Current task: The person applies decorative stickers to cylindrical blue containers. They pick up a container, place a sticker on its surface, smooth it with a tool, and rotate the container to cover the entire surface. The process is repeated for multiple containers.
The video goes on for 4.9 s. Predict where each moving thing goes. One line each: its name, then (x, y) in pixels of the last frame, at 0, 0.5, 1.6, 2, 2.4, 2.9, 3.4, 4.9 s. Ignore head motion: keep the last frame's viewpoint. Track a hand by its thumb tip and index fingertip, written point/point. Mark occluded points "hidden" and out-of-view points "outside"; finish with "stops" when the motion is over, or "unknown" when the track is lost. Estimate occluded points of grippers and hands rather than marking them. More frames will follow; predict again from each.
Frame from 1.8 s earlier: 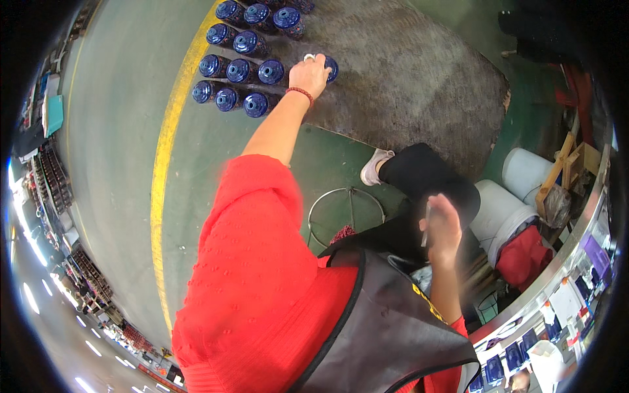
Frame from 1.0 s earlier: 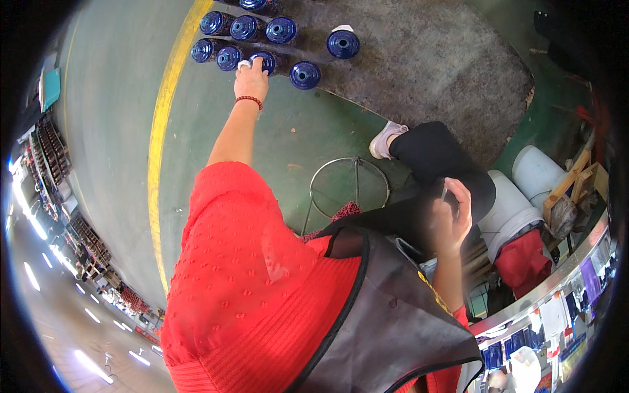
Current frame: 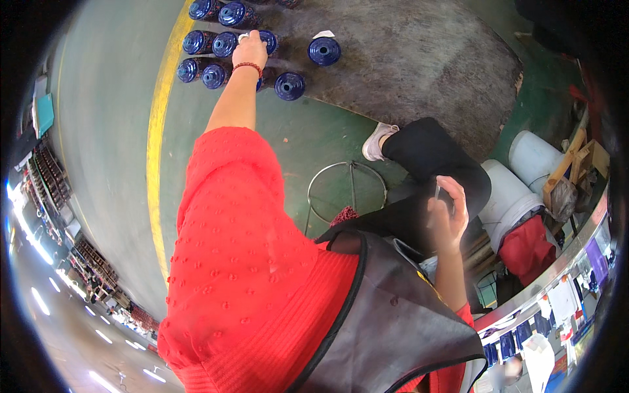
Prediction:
dark blue bottle: (323, 51) (323, 51) (279, 16) (278, 15) outside outside (279, 1) hidden
left hand: (266, 43)/(255, 38) (285, 49)/(277, 39) (274, 12)/(261, 11) (270, 9)/(254, 5) outside outside (354, 207)/(354, 197) (485, 313)/(487, 309)
right hand: (439, 200)/(440, 181) (440, 200)/(441, 181) (436, 199)/(437, 183) (434, 198)/(435, 182) (432, 200)/(434, 181) (425, 185)/(431, 166) (462, 290)/(473, 278) (477, 362)/(480, 365)

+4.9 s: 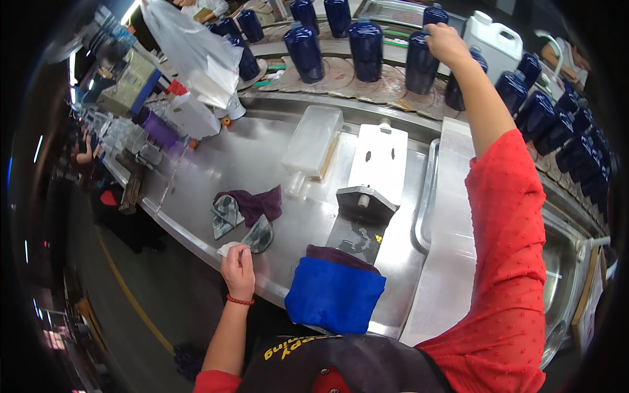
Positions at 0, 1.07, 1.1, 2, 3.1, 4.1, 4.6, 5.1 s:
dark blue bottle: (422, 62) (550, 213) (538, 227) (446, 287) (555, 276) (539, 271) (559, 259) (548, 268)
small dark scraper: hidden (605, 269) (600, 283) (501, 277) (578, 306) hidden hidden hidden
left hand: (247, 250)/(247, 248) (253, 267)/(248, 244) (251, 275)/(245, 244) (455, 293)/(464, 277) (522, 316)/(570, 266) (331, 277)/(332, 242) (333, 283)/(337, 255) (381, 309)/(397, 273)

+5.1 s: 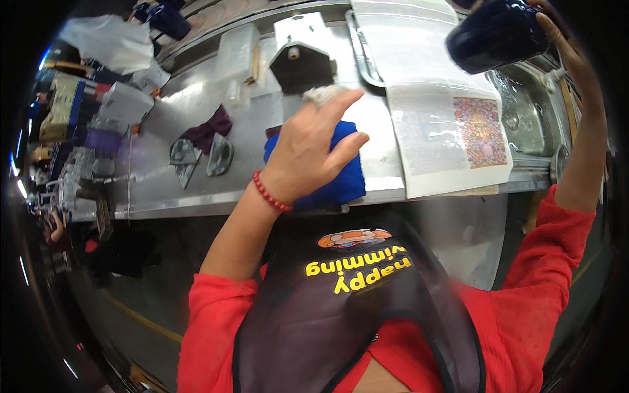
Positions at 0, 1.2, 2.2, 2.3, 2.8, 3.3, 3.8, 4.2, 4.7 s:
dark blue bottle: (496, 35) (304, 127) (327, 106) stops
small dark scraper: hidden (365, 84) hidden hidden hidden (525, 165) hidden hidden hidden
translucent cover sheet: (421, 93) (421, 93) (421, 93) (421, 93) (421, 93) (421, 113) (425, 114) (451, 82) (442, 93)
left hand: (362, 139)/(355, 92) (299, 113)/(295, 97) (405, 161)/(414, 125) (406, 163)/(414, 131) (415, 154)/(420, 128) (394, 202)/(406, 174) (409, 180)/(412, 174) (421, 123)/(429, 120) (419, 180)/(425, 169)
right hand: (522, 8)/(517, 1) (362, 72)/(353, 58) (485, 105)/(488, 108) (486, 107)/(488, 110) (492, 104)/(491, 113) (517, 154)/(517, 147) (503, 163)/(505, 151) (542, 144)/(529, 142) (502, 116)/(499, 117)

